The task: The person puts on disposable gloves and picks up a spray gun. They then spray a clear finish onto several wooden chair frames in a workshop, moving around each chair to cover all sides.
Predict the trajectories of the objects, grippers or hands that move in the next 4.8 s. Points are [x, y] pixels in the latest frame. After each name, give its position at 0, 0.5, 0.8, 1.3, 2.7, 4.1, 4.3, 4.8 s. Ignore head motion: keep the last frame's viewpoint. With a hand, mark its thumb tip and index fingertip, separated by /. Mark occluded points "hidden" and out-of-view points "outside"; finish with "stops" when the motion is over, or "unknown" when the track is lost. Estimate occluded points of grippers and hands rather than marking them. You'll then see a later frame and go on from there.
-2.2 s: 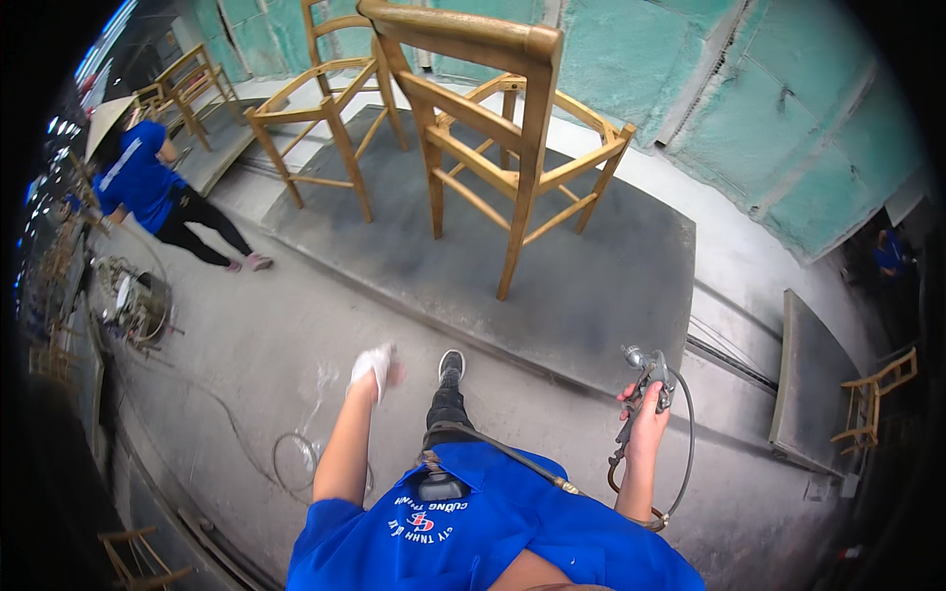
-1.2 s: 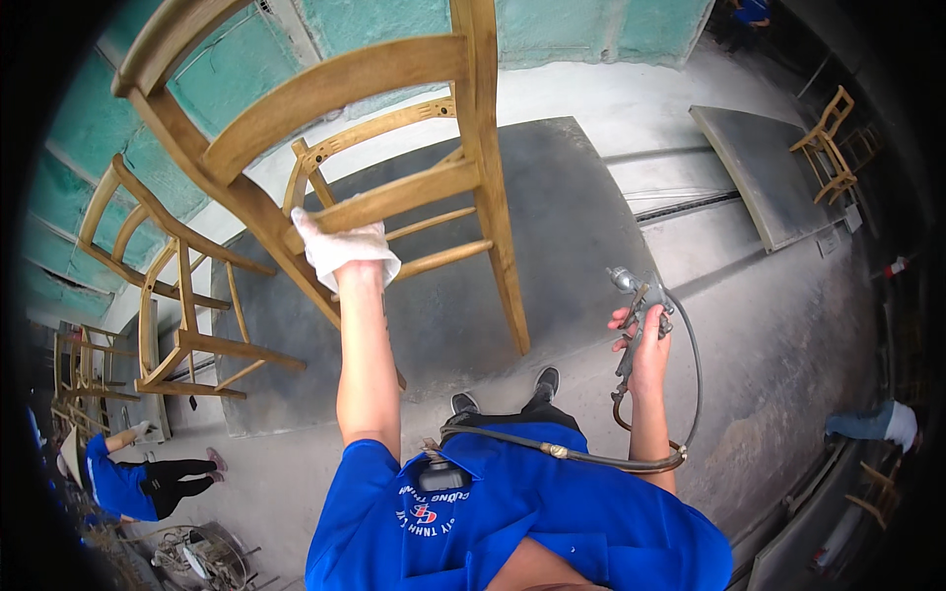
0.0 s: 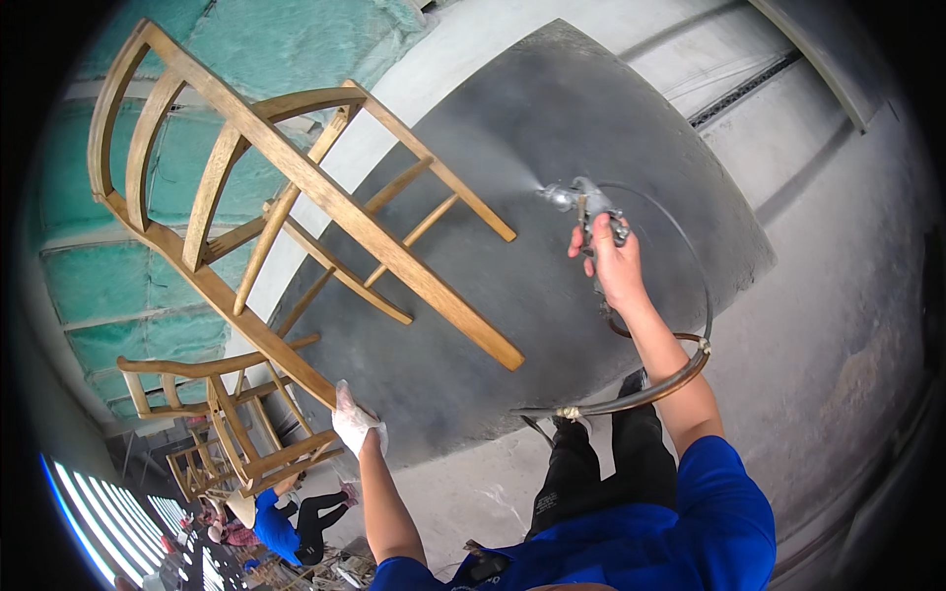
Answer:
wooden chair frame: [296, 214] [269, 204] [276, 196] [293, 209] [276, 251] [272, 212] [272, 211] [280, 236]
metal spray gun: [590, 208] [459, 120] [450, 98] [580, 233] [424, 333] [340, 262] [332, 269] [450, 303]
spray gun hose: [628, 402] [604, 334] [566, 309] [603, 425] [483, 452] [433, 415] [429, 431] [497, 444]
left hand: [341, 384]/[351, 402] [357, 393]/[365, 405] [364, 398]/[374, 412] [378, 404]/[387, 409] [379, 388]/[386, 401] [396, 394]/[401, 409] stops
right hand: [600, 210]/[583, 213] [467, 120]/[460, 142] [445, 95]/[445, 117] [579, 228]/[577, 246] [416, 327]/[420, 337] [349, 253]/[338, 266] [340, 268]/[330, 271] [437, 312]/[453, 288]

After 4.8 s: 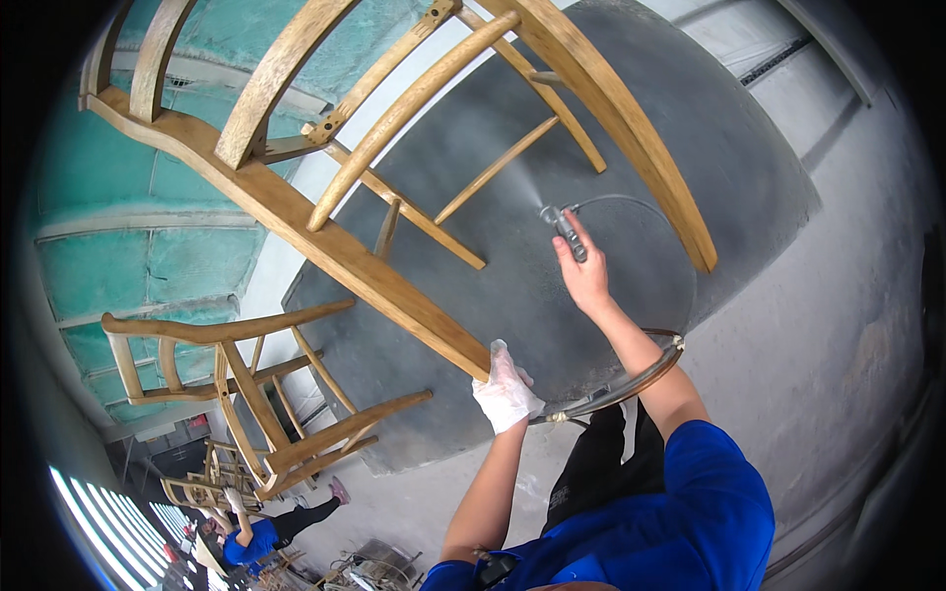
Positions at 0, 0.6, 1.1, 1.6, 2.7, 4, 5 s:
wooden chair frame: [384, 118] [266, 128] [213, 135] [229, 160] [433, 140] [455, 150] [561, 222]
metal spray gun: [566, 230] [554, 362] [701, 132] [316, 293] hidden [722, 497] [870, 268]
spray gun hose: [628, 389] [645, 561] [706, 507] [662, 569] outside outside [773, 427]
left hand: [499, 343]/[505, 360] [502, 336]/[513, 350] [508, 332]/[520, 341] [523, 344]/[533, 352] [584, 338]/[575, 332] [540, 291]/[532, 302] [643, 364]/[631, 336]
right hand: [553, 240]/[565, 215] [552, 402]/[558, 331] [688, 175]/[686, 82] [319, 376]/[304, 198] unknown

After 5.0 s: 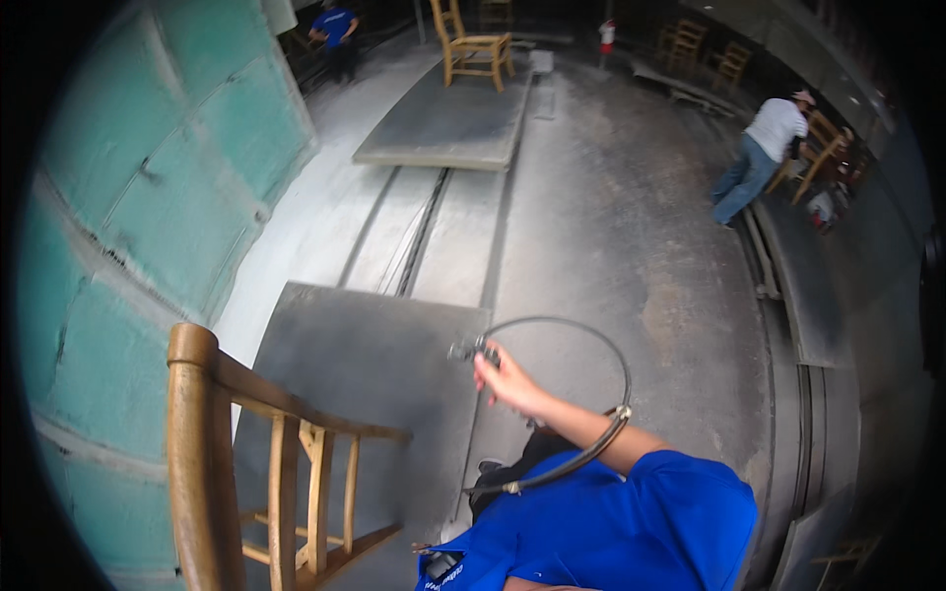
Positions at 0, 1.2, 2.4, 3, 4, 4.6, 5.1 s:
metal spray gun: [480, 353] [300, 331] [335, 314] [337, 338] [429, 264] [357, 561] [402, 495]
spray gun hose: [569, 465] [440, 358] [473, 275] [470, 304] [622, 307] [626, 429] [557, 470]
left hand: [470, 510]/[452, 501] [516, 460]/[540, 458] [490, 426]/[513, 436] [494, 455]/[524, 462] [562, 465]/[583, 475] [619, 561]/[644, 552] outside
right hand: [474, 358]/[478, 342] [298, 332]/[300, 338] [342, 314]/[332, 322] [338, 340]/[344, 346] [432, 242]/[423, 274] [381, 571]/[373, 567] [406, 505]/[401, 498]

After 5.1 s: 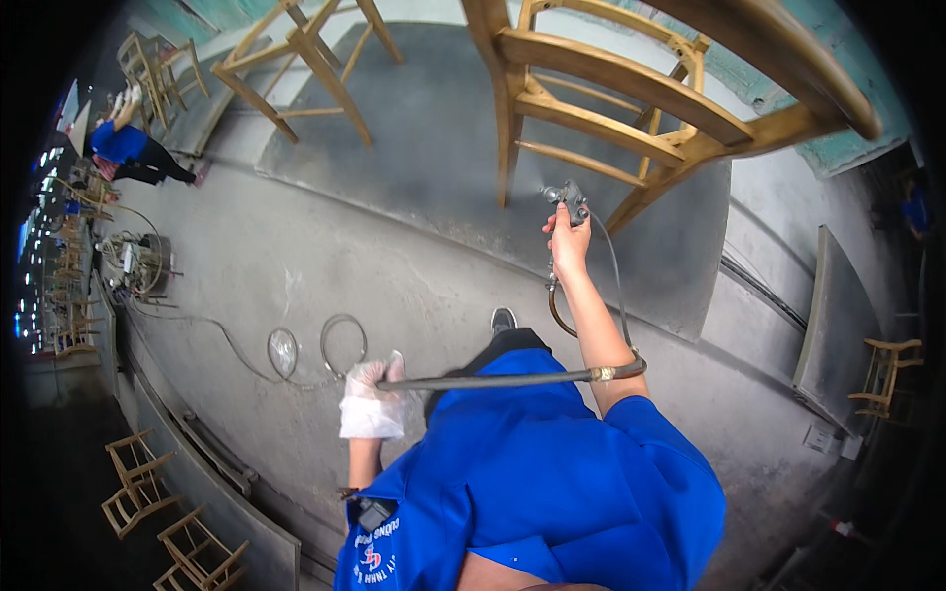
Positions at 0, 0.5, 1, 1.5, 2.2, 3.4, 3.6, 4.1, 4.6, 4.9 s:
metal spray gun: [569, 201] [487, 230] [458, 177] hidden hidden [669, 240] [669, 222] [629, 168] [797, 209] [616, 162]
spray gun hose: [591, 375] [549, 312] [403, 444] [219, 544] [484, 562] [531, 441] [541, 429] [486, 443] [424, 475] [363, 473]
left hand: [398, 356]/[387, 386] [338, 282]/[327, 302] [340, 236]/[319, 254] [346, 270]/[337, 269] [377, 269]/[360, 271] [371, 280]/[354, 285] [370, 275]/[353, 279] [354, 260]/[327, 266] stops
right hand: [559, 203]/[563, 200] [486, 243]/[488, 220] [465, 227]/[451, 157] unknown

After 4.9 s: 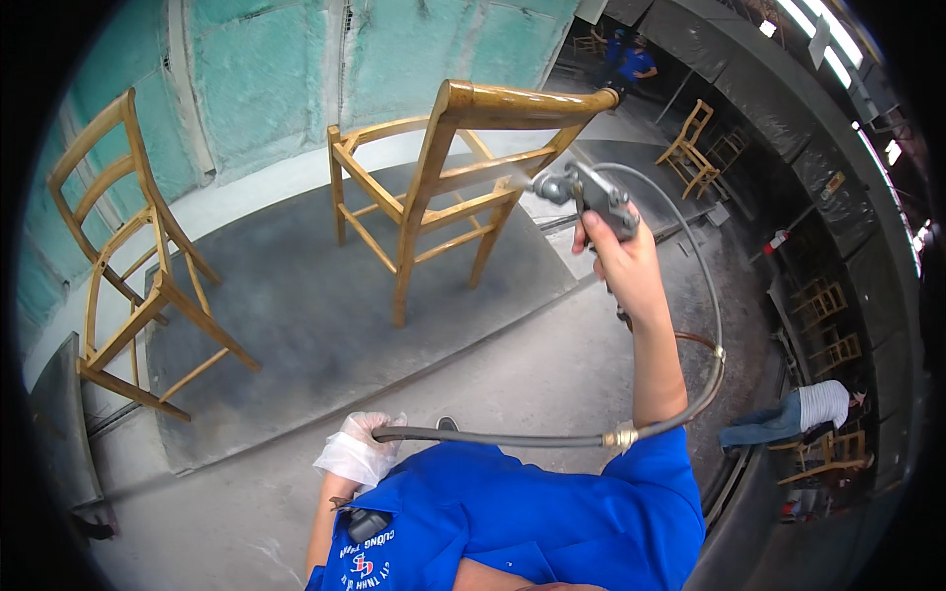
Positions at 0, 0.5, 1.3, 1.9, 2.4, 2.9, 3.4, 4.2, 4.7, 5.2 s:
wooden chair frame: [440, 192] [440, 192] [449, 202] [441, 199] [384, 166] [408, 156] stops
metal spray gun: [591, 199] [596, 242] [576, 336] [560, 323] [604, 228] [549, 154] [487, 255] [477, 287] [427, 308] [444, 323]
spray gun hose: [616, 437] [539, 423] [537, 488] [477, 456] [493, 388] [523, 348] [495, 395] [566, 422] [526, 430] [536, 426]
left hand: [403, 422]/[385, 444] [383, 429]/[376, 438] [330, 137]/[325, 136] [283, 184]/[281, 173] [278, 265]/[264, 268] [402, 339]/[399, 334] [378, 431]/[397, 460] [397, 411]/[410, 446] [365, 422]/[382, 456] [380, 432]/[397, 462]
right hand: [591, 213]/[586, 199] [593, 246]/[588, 248] [573, 335]/[570, 343] [564, 316]/[558, 323] [624, 234]/[601, 223] [557, 152]/[543, 154] [487, 254]/[483, 259] [477, 286]/[469, 286] [427, 309]/[420, 315] [442, 324]/[439, 327]

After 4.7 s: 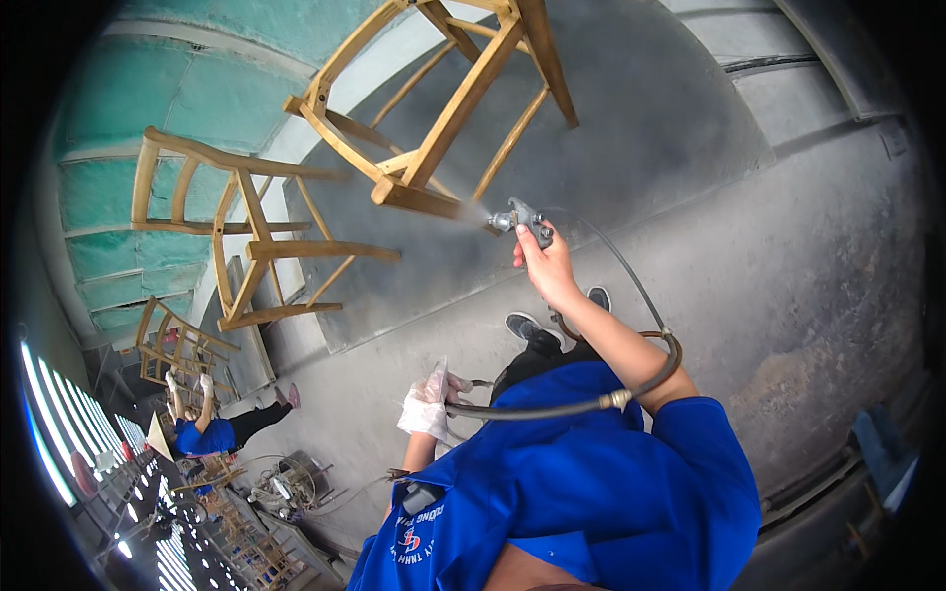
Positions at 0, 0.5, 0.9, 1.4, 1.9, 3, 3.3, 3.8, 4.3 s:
wooden chair frame: [436, 81] [436, 81] [436, 81] [436, 81] [469, 26] [539, 31] stops
metal spray gun: [523, 222] [560, 227] [562, 164] [630, 73] [763, 189] [714, 186] [659, 184] [646, 96] [616, 189]
spray gun hose: [613, 400] [632, 395] [656, 414] [623, 374] [667, 383] [672, 339] [680, 358] [576, 393] [649, 347]
left hand: [440, 362]/[458, 390] [456, 371]/[472, 398] [487, 337]/[499, 367] [343, 195]/[363, 203] [414, 103]/[428, 130] [508, 263]/[522, 299] [484, 256]/[503, 291] [432, 241]/[454, 275] [423, 291]/[446, 321]
right hand: [520, 226]/[516, 230] [554, 231]/[556, 229] [559, 188]/[559, 156] [622, 86]/[626, 72] [769, 194]/[747, 202] [709, 183]/[706, 185] [656, 199]/[664, 162] [666, 145]/[640, 79] [624, 208]/[617, 175]

